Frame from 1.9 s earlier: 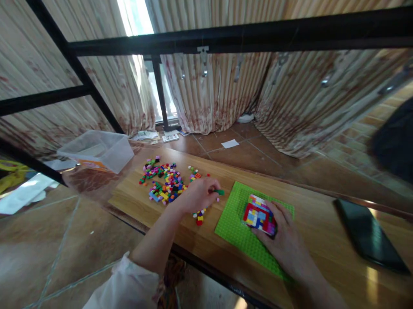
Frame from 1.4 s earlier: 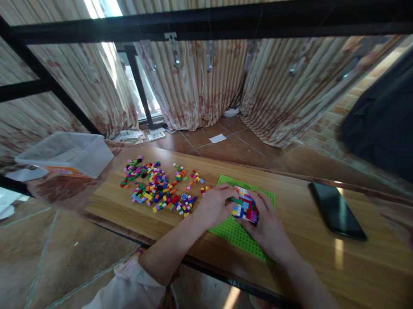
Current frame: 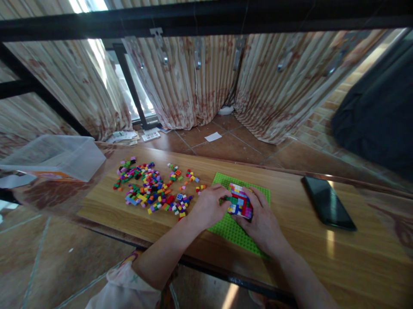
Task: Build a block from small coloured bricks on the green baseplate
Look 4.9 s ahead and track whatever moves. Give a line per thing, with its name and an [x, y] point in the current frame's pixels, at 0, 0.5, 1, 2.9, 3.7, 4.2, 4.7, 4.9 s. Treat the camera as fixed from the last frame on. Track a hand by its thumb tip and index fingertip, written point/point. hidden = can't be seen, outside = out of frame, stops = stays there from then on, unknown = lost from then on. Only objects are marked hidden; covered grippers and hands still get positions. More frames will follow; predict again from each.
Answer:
red brick: hidden hidden hidden hidden [226, 201] [236, 206] [232, 204] [232, 204]
left hand: [229, 203]/[234, 200] [230, 201]/[235, 200] [235, 209]/[235, 201] [173, 203]/[172, 202] [227, 203]/[226, 200] [233, 204]/[233, 202] [222, 198]/[227, 199] [223, 200]/[228, 200]

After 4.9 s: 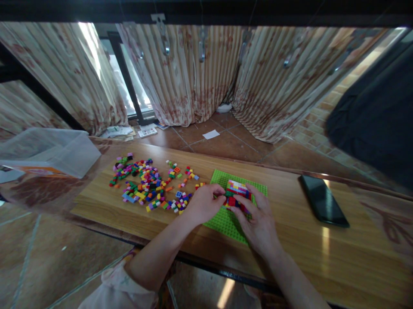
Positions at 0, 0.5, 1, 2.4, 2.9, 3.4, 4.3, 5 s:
light purple brick: hidden hidden hidden hidden hidden hidden [216, 244] [214, 236]
left hand: [223, 198]/[227, 198] [223, 197]/[227, 202] [222, 194]/[225, 203] [213, 189]/[217, 198] [203, 188]/[208, 190] [150, 215]/[153, 208] [226, 250]/[220, 240] [226, 235]/[224, 232]

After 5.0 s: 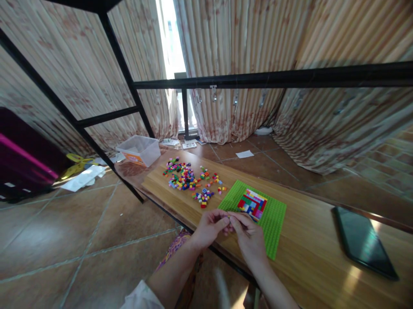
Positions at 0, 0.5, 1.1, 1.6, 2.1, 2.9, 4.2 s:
left hand: [233, 219]/[233, 221] [228, 213]/[230, 214] [233, 216]/[233, 218] [232, 217]/[234, 219] [231, 216]/[235, 220] [226, 207]/[229, 220] [230, 216]/[233, 219]

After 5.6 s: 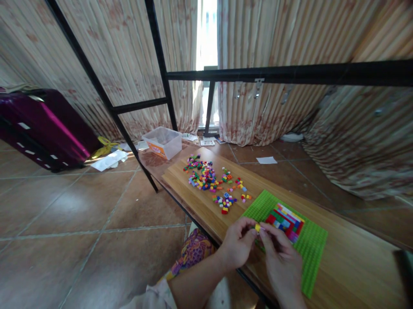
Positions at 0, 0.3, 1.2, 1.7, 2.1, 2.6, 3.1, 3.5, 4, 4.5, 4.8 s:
left hand: [261, 231]/[260, 231] [256, 224]/[255, 232] [266, 231]/[259, 239] [267, 232]/[265, 237] [265, 240]/[271, 235] [256, 226]/[260, 221] [260, 227]/[254, 241] [258, 230]/[255, 245] [259, 229]/[255, 246] [267, 236]/[259, 248] [265, 233]/[256, 243]
right hand: [262, 232]/[260, 226] [263, 231]/[263, 226] [268, 231]/[262, 245] [268, 229]/[265, 241] [272, 226]/[263, 238] [259, 228]/[255, 240] [257, 231]/[256, 243] [261, 228]/[254, 241] [265, 230]/[261, 246] [264, 232]/[261, 241] [266, 227]/[259, 239]

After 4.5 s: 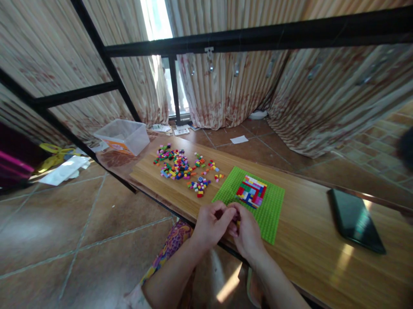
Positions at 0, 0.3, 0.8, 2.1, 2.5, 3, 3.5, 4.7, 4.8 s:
light purple brick: hidden hidden [211, 210] [220, 204] [227, 209] [230, 210] [225, 205] [196, 191] [196, 191]
small yellow brick: hidden hidden hidden [223, 202] [228, 205] [234, 209] [240, 209] hidden hidden
left hand: [234, 208]/[230, 221] [232, 206]/[227, 218] [203, 188]/[216, 193] [225, 206]/[228, 197] [229, 212]/[233, 204] [233, 214]/[233, 210] [227, 209]/[228, 205] [198, 195]/[201, 192] [198, 195]/[201, 191]
right hand: [233, 206]/[231, 214] [234, 201]/[230, 213] [221, 209]/[219, 208] [232, 202]/[229, 213] [231, 204]/[226, 211] [237, 200]/[235, 212] [241, 199]/[236, 208] [197, 157]/[195, 162] [196, 156]/[195, 161]

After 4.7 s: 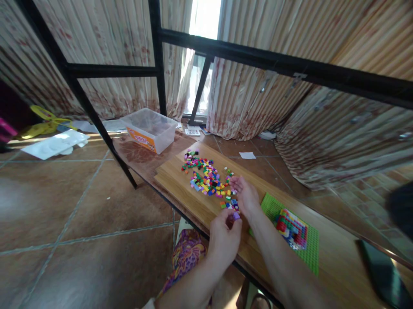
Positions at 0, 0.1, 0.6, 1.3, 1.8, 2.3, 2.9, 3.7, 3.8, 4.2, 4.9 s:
light purple brick: [236, 215] [235, 215] [253, 229] [308, 267] [293, 251] [334, 240] [297, 230] [297, 228] [297, 228] [297, 229] [298, 233]
left hand: [239, 221]/[241, 218] [238, 220]/[240, 216] [253, 234]/[260, 230] [287, 258]/[294, 256] [270, 242]/[278, 236] [282, 218]/[286, 216] [277, 222]/[280, 221] [279, 222]/[281, 222] [280, 222]/[280, 222] [281, 224]/[278, 221] [277, 217]/[279, 222]
right hand: [239, 176]/[233, 180] [241, 175]/[233, 179] [257, 227]/[251, 222] [302, 258]/[288, 249] [288, 251]/[276, 243] [325, 241]/[315, 235] [292, 231]/[287, 228] [291, 228]/[287, 227] [291, 228]/[288, 227] [292, 227]/[287, 227] [299, 235]/[303, 225]

